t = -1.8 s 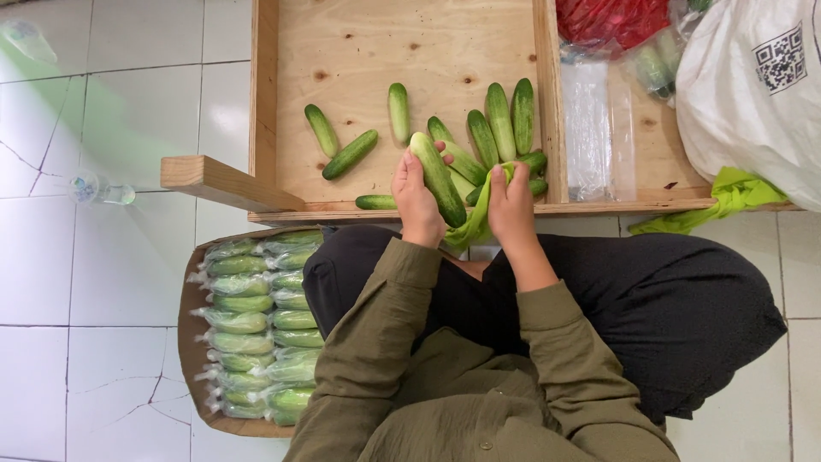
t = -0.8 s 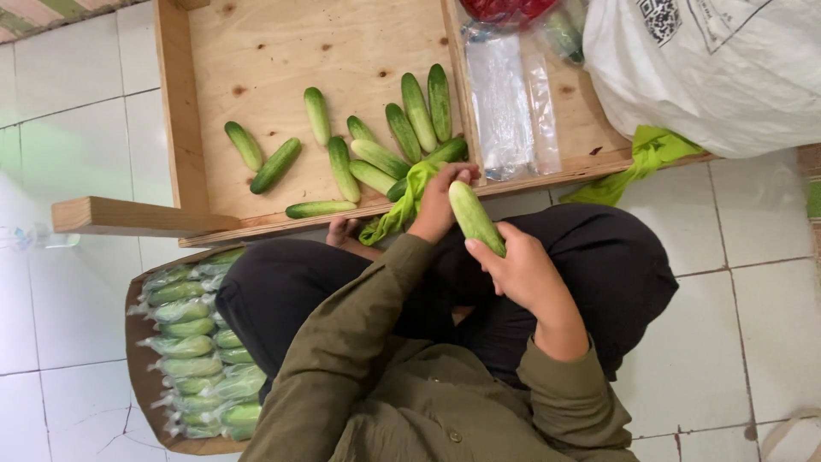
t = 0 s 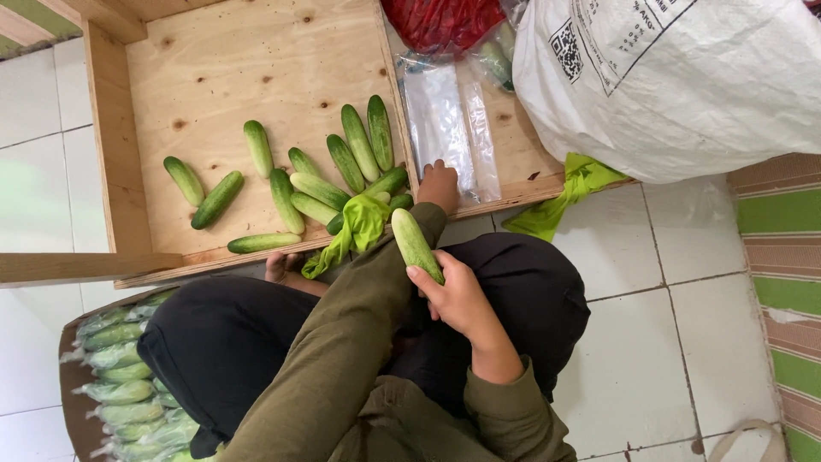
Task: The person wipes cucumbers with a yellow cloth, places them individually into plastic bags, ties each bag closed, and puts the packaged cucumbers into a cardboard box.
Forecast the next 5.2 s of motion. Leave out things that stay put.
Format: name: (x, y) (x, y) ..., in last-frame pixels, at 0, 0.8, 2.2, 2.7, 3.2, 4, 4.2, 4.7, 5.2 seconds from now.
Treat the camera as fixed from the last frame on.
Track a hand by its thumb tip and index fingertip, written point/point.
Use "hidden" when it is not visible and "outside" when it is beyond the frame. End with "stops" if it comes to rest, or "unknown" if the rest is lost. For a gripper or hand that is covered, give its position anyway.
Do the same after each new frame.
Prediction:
pale-tipped green cucumber: (418, 250) (460, 225) (305, 292) (296, 320) (275, 280) (226, 297) (233, 278) (228, 323) (222, 292)
clear plastic bag: (443, 135) (426, 166) (264, 268) (274, 270) (265, 304) (251, 335) (254, 316) (206, 339) (219, 254)
left hand: (449, 189)/(447, 185) (399, 230)/(395, 183) (259, 287)/(243, 275) (268, 288)/(259, 269) (256, 300)/(268, 277) (251, 324)/(256, 287) (248, 312)/(245, 278) (238, 338)/(246, 291) (242, 284)/(242, 264)
right hand: (412, 267)/(416, 263) (425, 244)/(446, 238) (296, 331)/(330, 286) (288, 342)/(296, 292) (271, 291)/(283, 253) (201, 323)/(192, 271) (208, 329)/(201, 252) (174, 325)/(171, 345) (233, 323)/(258, 235)

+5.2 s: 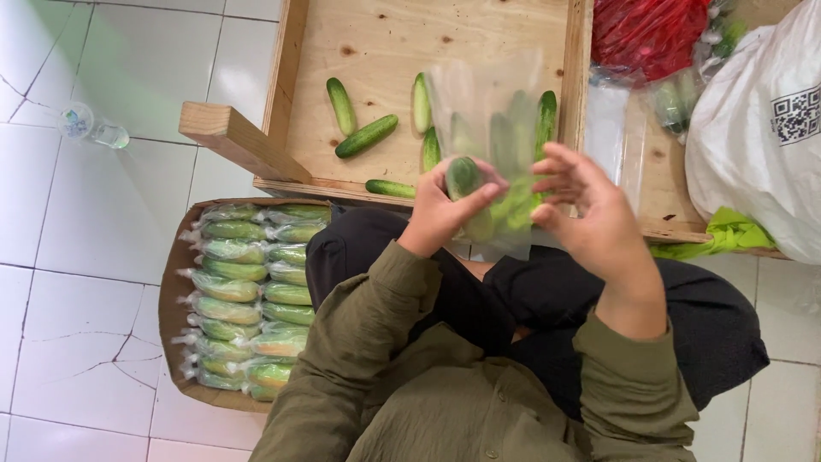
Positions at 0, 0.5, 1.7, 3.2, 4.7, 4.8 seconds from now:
pale-tipped green cucumber: (470, 193) (445, 185) (461, 185) (464, 228) (460, 262) (462, 262)
clear plastic bag: (488, 157) (442, 140) (461, 142) (452, 191) (499, 239) (503, 238)
left hand: (504, 190)/(499, 174) (464, 155)/(456, 142) (475, 153)/(470, 141) (456, 167)/(474, 171) (530, 237)/(511, 254) (531, 249)/(521, 250)
right hand: (527, 217)/(548, 150) (491, 225)/(493, 221) (508, 220)/(506, 208) (485, 254)/(481, 241) (565, 219)/(568, 213) (571, 221)/(576, 220)

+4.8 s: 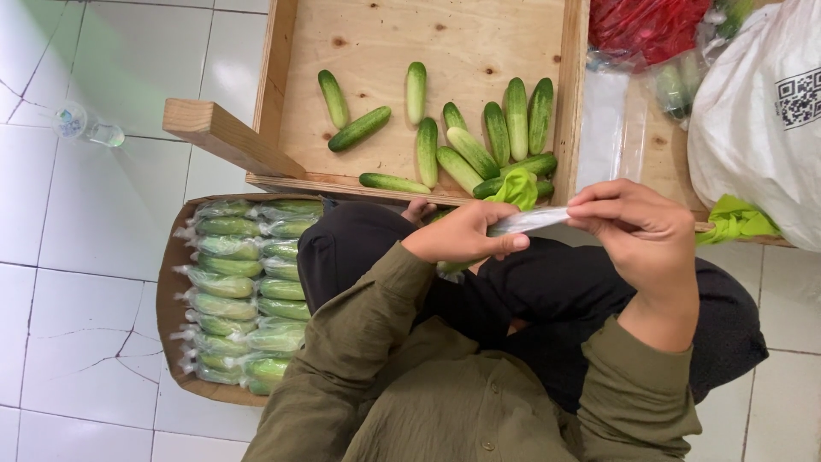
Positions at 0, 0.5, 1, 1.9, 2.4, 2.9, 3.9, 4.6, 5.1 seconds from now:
pale-tipped green cucumber: (457, 257) (495, 270) (534, 282) (504, 192) (511, 192) (519, 184) (510, 237) (488, 248) (505, 266)
clear plastic bag: (498, 232) (545, 224) (534, 275) (504, 191) (509, 189) (513, 182) (510, 231) (489, 248) (505, 266)
left hand: (526, 243)/(517, 243) (529, 225)/(530, 213) (531, 235)/(529, 227) (488, 169)/(481, 167) (492, 174)/(487, 167) (487, 179)/(488, 176) (516, 213)/(515, 203) (509, 198)/(509, 194) (518, 215)/(523, 203)
right hand: (567, 214)/(572, 213) (577, 225)/(587, 225) (528, 203)/(536, 200) (476, 192)/(481, 201) (488, 191)/(488, 187) (500, 187)/(500, 190) (522, 199)/(515, 190) (514, 198)/(514, 210) (515, 220)/(531, 221)

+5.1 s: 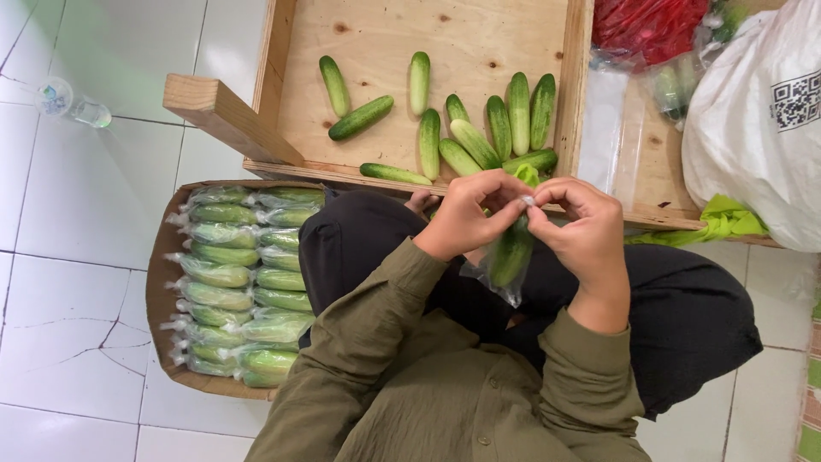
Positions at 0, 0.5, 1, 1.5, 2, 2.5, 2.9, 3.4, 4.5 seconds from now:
pale-tipped green cucumber: (511, 250) (511, 234) (488, 259) (484, 267) (388, 283) (255, 299) (275, 309) (284, 311) hidden
yellow-green cloth: (525, 176) (525, 176) (525, 176) (525, 176) (525, 176) (525, 176) (525, 176) (525, 176) (526, 199)
clear plastic bag: (511, 250) (511, 234) (488, 259) (484, 267) (389, 283) (253, 297) (273, 308) (283, 310) hidden
dark green cucumber: (361, 117) (361, 117) (361, 117) (361, 117) (361, 117) (361, 117) (361, 117) (361, 117) (382, 112)
left hand: (525, 200)/(531, 188) (530, 199)/(534, 184) (521, 203)/(534, 197) (511, 206)/(519, 184) (339, 245)/(338, 230) (301, 322)/(258, 317) (302, 323)/(260, 307) (298, 317)/(261, 308) (399, 93)/(392, 85)
right hand: (522, 206)/(537, 206) (537, 191)/(537, 197) (531, 202)/(532, 199) (533, 194)/(530, 209) (401, 295)/(383, 280) (274, 318)/(256, 283) (299, 309)/(280, 309) (268, 322)/(248, 302) (502, 207)/(513, 194)

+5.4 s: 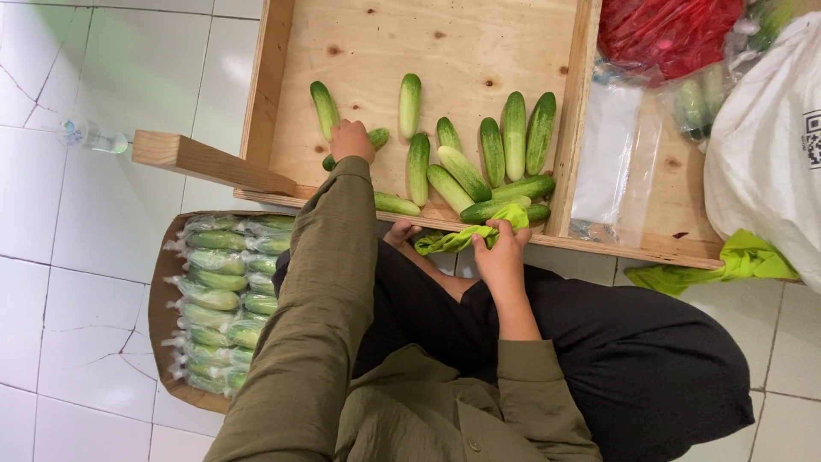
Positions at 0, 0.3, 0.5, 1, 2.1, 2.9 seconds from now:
yellow-green cloth: (485, 228) (482, 229) (484, 228) (484, 228) (440, 236) (415, 256)
dark green cucumber: (357, 148) (376, 171) stops
small light green cucumber: (325, 110) (325, 110) (325, 107) (342, 90) hidden (421, 228)
left hand: (364, 139)/(359, 138) (367, 134)/(368, 137) (341, 132)/(336, 120) (352, 90)/(335, 86) (449, 213)/(471, 195) (414, 200)/(436, 188)
right hand: (475, 237)/(490, 226) (475, 235)/(491, 225) (475, 234)/(490, 225) (483, 238)/(488, 228) (431, 251)/(455, 205) (405, 279)/(423, 236)

